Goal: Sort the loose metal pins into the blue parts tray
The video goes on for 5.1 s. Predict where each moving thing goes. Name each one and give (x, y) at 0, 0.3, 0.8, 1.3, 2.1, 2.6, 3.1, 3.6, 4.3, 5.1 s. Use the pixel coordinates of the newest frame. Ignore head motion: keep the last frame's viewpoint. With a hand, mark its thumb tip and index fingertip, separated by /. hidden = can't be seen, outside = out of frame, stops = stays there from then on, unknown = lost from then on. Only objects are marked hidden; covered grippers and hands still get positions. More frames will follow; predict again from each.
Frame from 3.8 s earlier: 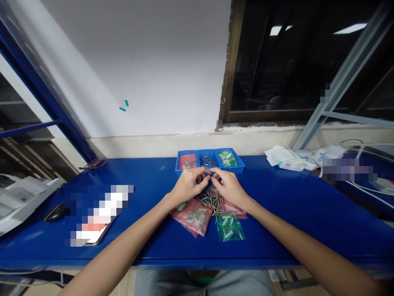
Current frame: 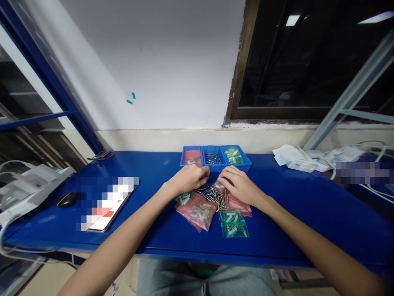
metal pin: hidden (214, 170) (217, 171) (216, 171) (218, 173) (218, 173) (219, 174) (221, 176) (211, 159) hidden
left hand: (205, 178)/(207, 177) (211, 174)/(216, 172) (215, 173)/(216, 174) (214, 172)/(216, 169) (217, 176)/(218, 176) (216, 176)/(220, 173) (216, 177)/(218, 176) (220, 179)/(223, 179) (205, 166)/(208, 163) (197, 182)/(204, 182)
right hand: (220, 178)/(218, 183) (219, 178)/(218, 183) (219, 178)/(218, 179) (221, 176)/(220, 181) (220, 176)/(217, 176) (220, 177)/(221, 183) (220, 175)/(219, 181) (219, 179)/(216, 180) (218, 162)/(216, 161) (215, 182)/(213, 186)

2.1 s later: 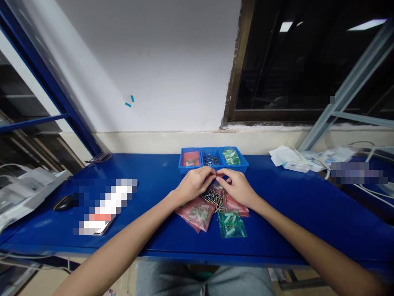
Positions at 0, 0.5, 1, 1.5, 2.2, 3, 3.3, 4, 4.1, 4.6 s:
metal pin: (216, 174) (216, 175) (216, 175) (219, 177) (209, 161) hidden hidden hidden hidden hidden
metal pin: hidden hidden hidden hidden hidden hidden (197, 182) (209, 179) (209, 178) (213, 174)
left hand: (215, 177)/(216, 177) (214, 177)/(218, 174) (214, 178)/(215, 177) (218, 180)/(221, 180) (203, 168)/(206, 164) (195, 183)/(202, 183) (189, 183)/(200, 184) (205, 178)/(212, 180) (206, 177)/(212, 179) (212, 174)/(216, 174)
right hand: (218, 177)/(215, 178) (217, 178)/(219, 184) (218, 176)/(217, 182) (217, 180)/(214, 181) (216, 163)/(213, 163) (213, 183)/(211, 187) (212, 184)/(211, 188) (212, 183)/(211, 187) (212, 183)/(212, 187) (215, 178)/(213, 180)

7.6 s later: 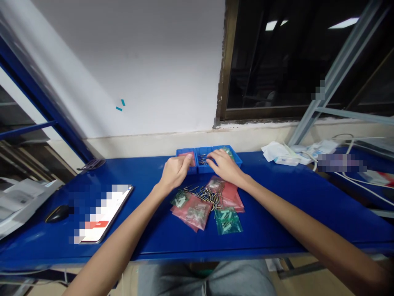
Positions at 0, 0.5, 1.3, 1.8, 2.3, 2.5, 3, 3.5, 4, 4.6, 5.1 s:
left hand: (190, 154)/(194, 165) (193, 174)/(195, 175) (194, 183)/(201, 182) (201, 172)/(203, 171) (204, 172)/(207, 173) (205, 173)/(208, 173) (206, 174)/(208, 172) (204, 173)/(206, 172) (205, 173)/(208, 171) (207, 174)/(210, 171) (205, 173)/(208, 169)
right hand: (207, 161)/(206, 161) (204, 181)/(206, 189) (208, 175)/(209, 186) (205, 179)/(204, 182) (207, 174)/(206, 179) (209, 173)/(210, 179) (208, 173)/(211, 182) (208, 171)/(212, 181) (208, 174)/(207, 177) (209, 173)/(207, 176) (208, 174)/(208, 181)

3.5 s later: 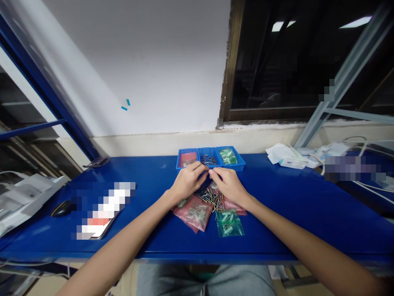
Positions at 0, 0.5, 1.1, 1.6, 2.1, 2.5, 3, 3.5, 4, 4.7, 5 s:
metal pin: (209, 170) (210, 170) (210, 169) (209, 171) (209, 170) (209, 170) (211, 171) (207, 167) (209, 158) hidden hidden
left hand: (207, 173)/(209, 172) (207, 173)/(210, 171) (209, 174)/(213, 172) (207, 173)/(211, 170) (207, 171)/(210, 171) (206, 176)/(211, 170) (210, 171)/(210, 171) (206, 167)/(205, 165) (200, 171)/(203, 170) (194, 186)/(198, 186) (196, 185)/(199, 185)
right hand: (211, 171)/(215, 182) (211, 175)/(210, 177) (212, 174)/(209, 176) (210, 175)/(211, 182) (212, 173)/(209, 174) (212, 172)/(210, 175) (209, 176)/(206, 177) (210, 168)/(207, 169) (213, 161)/(210, 160) (211, 176)/(210, 181) (208, 179)/(207, 184)

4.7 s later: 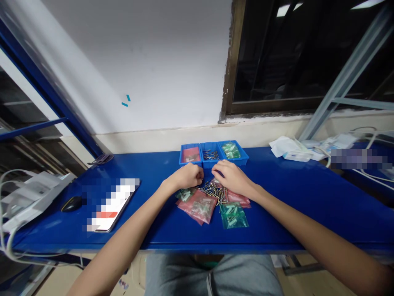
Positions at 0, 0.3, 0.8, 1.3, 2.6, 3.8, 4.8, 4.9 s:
metal pin: hidden hidden hidden (210, 173) (211, 166) (210, 168) (210, 165) (210, 165)
left hand: (198, 180)/(201, 181) (200, 179)/(202, 179) (199, 178)/(201, 177) (208, 174)/(210, 174) (207, 167)/(212, 163) (208, 169)/(208, 168) (208, 165)/(212, 159) (209, 166)/(213, 159)

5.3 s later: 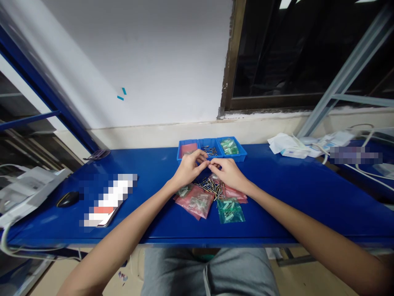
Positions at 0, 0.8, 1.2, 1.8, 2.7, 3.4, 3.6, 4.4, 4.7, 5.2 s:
left hand: (209, 162)/(209, 159) (206, 163)/(212, 160) (207, 161)/(208, 160) (209, 159)/(208, 161) (200, 171)/(201, 171) (192, 179)/(194, 181) (191, 178)/(194, 181) (196, 177)/(196, 180) (195, 173)/(196, 176) (191, 173)/(193, 177)

